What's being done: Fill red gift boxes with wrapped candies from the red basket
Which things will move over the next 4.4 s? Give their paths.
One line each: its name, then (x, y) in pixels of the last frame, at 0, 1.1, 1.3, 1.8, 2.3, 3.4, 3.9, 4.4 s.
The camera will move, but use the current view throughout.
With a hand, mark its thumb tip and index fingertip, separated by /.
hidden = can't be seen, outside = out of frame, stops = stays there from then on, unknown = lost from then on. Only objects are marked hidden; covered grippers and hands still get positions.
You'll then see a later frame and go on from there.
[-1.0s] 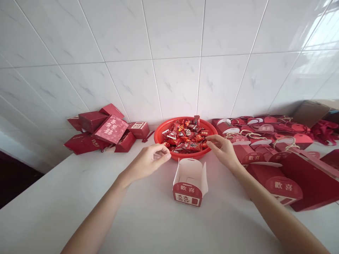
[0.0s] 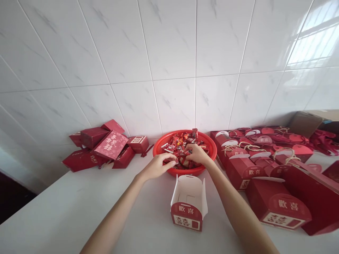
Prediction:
small handful of red wrapped candies: hidden (198, 137) (199, 137) (198, 150) (191, 149) (196, 164) (191, 200) (191, 200)
left hand: (176, 162)/(178, 160) (182, 148)/(180, 139) (180, 148)/(178, 139) (180, 145)/(176, 138) (180, 145)/(177, 138) (180, 144)/(180, 144) (180, 144)/(180, 143) (174, 148)/(178, 141)
right hand: (187, 159)/(185, 152) (195, 139)/(198, 136) (195, 139)/(198, 135) (194, 136)/(192, 140) (183, 150)/(184, 148) (178, 157)/(183, 164) (181, 150)/(179, 152) (196, 139)/(196, 139)

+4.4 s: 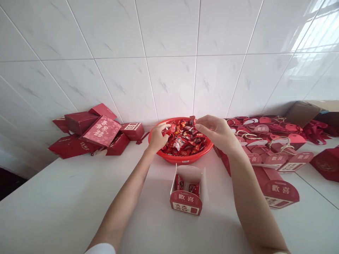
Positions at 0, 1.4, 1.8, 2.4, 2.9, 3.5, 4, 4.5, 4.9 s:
left hand: (171, 135)/(175, 128) (179, 141)/(183, 132) (185, 142)/(189, 144) (182, 136)/(183, 138) (185, 150)/(186, 146) (183, 141)/(186, 142) (198, 144)/(195, 149) (191, 165)/(198, 162) (176, 172)/(176, 173)
right hand: (195, 125)/(195, 126) (190, 138)/(189, 136) (193, 144)/(188, 140) (191, 134)/(190, 134) (194, 155)/(184, 150) (202, 138)/(195, 137) (201, 132)/(198, 133) (208, 126)/(204, 127) (200, 168)/(197, 167)

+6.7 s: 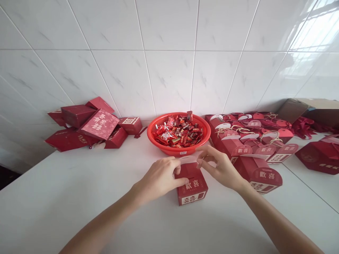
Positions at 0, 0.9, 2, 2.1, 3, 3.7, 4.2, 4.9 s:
red gift box with arched flaps: (191, 183) (191, 182) (245, 181) (251, 179) (285, 166) (293, 136) stops
red floral gift box with gold characters: (100, 124) (100, 124) (100, 124) (100, 124) (100, 124) (99, 125) (133, 141) (188, 168)
left hand: (187, 181)/(178, 178) (187, 170)/(188, 171) (179, 189)/(182, 182) (179, 190)/(181, 182) (170, 174)/(173, 167) (88, 126)/(80, 120) unknown
right hand: (198, 160)/(194, 153) (188, 187)/(184, 165) (234, 178)/(231, 167) (242, 178)/(238, 166) (281, 163)/(276, 154) (197, 184)/(188, 174) (190, 201)/(178, 194) (204, 195)/(203, 156)

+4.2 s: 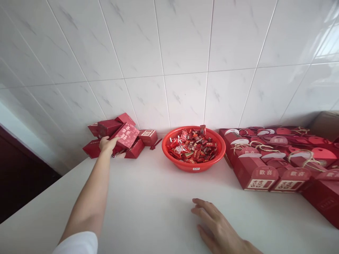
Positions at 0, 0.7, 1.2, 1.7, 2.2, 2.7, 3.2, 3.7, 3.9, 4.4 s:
red floral gift box with gold characters: (149, 152) (205, 185) (216, 201) (194, 201) (195, 199) (190, 187) stops
right hand: (205, 225)/(192, 215) (221, 220)/(219, 174) (222, 189)/(222, 180) (203, 210)/(194, 191) (200, 182)/(198, 182) (198, 178)/(196, 178) (209, 139)/(208, 139) (201, 138)/(202, 137) (201, 136)/(202, 136) (198, 142)/(199, 138)

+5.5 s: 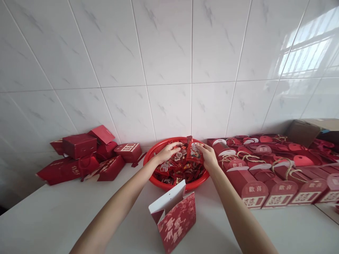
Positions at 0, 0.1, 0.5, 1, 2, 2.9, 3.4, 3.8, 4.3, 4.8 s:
red floral gift box with gold characters: (175, 219) (175, 219) (175, 219) (175, 219) (175, 219) (175, 219) (177, 220) (177, 219) (179, 212) (180, 212)
bunch of red and pink wrapped candies: (195, 152) (195, 152) (195, 152) (194, 151) (196, 151) (191, 152) (212, 167) (207, 171) (187, 183) (183, 181)
left hand: (181, 148)/(184, 144) (181, 143)/(185, 141) (195, 144)/(199, 140) (183, 135)/(189, 142) (185, 165)/(186, 166) (187, 160)/(182, 150) (179, 185)/(182, 192) (169, 206)/(164, 222) (172, 207)/(171, 194) (174, 211)/(176, 193)
right hand: (194, 144)/(196, 145) (193, 144)/(196, 146) (193, 142)/(191, 143) (190, 147)/(192, 142) (194, 146)/(197, 141) (187, 156)/(189, 144) (207, 168)/(208, 148) (203, 172)/(203, 152) (181, 184)/(178, 167) (175, 189)/(175, 171)

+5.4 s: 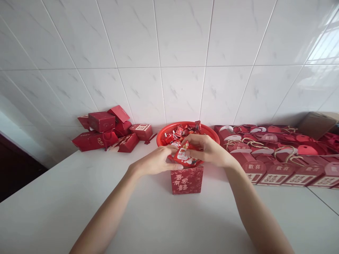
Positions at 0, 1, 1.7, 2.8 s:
red floral gift box with gold characters: (187, 178) (186, 171) (190, 164) (187, 165)
left hand: (184, 167)/(188, 158) (180, 157)/(185, 159) (181, 149)/(181, 133) (180, 148)/(182, 140)
right hand: (186, 152)/(184, 151) (196, 150)/(193, 143) (197, 142)/(193, 142) (195, 147)/(189, 140)

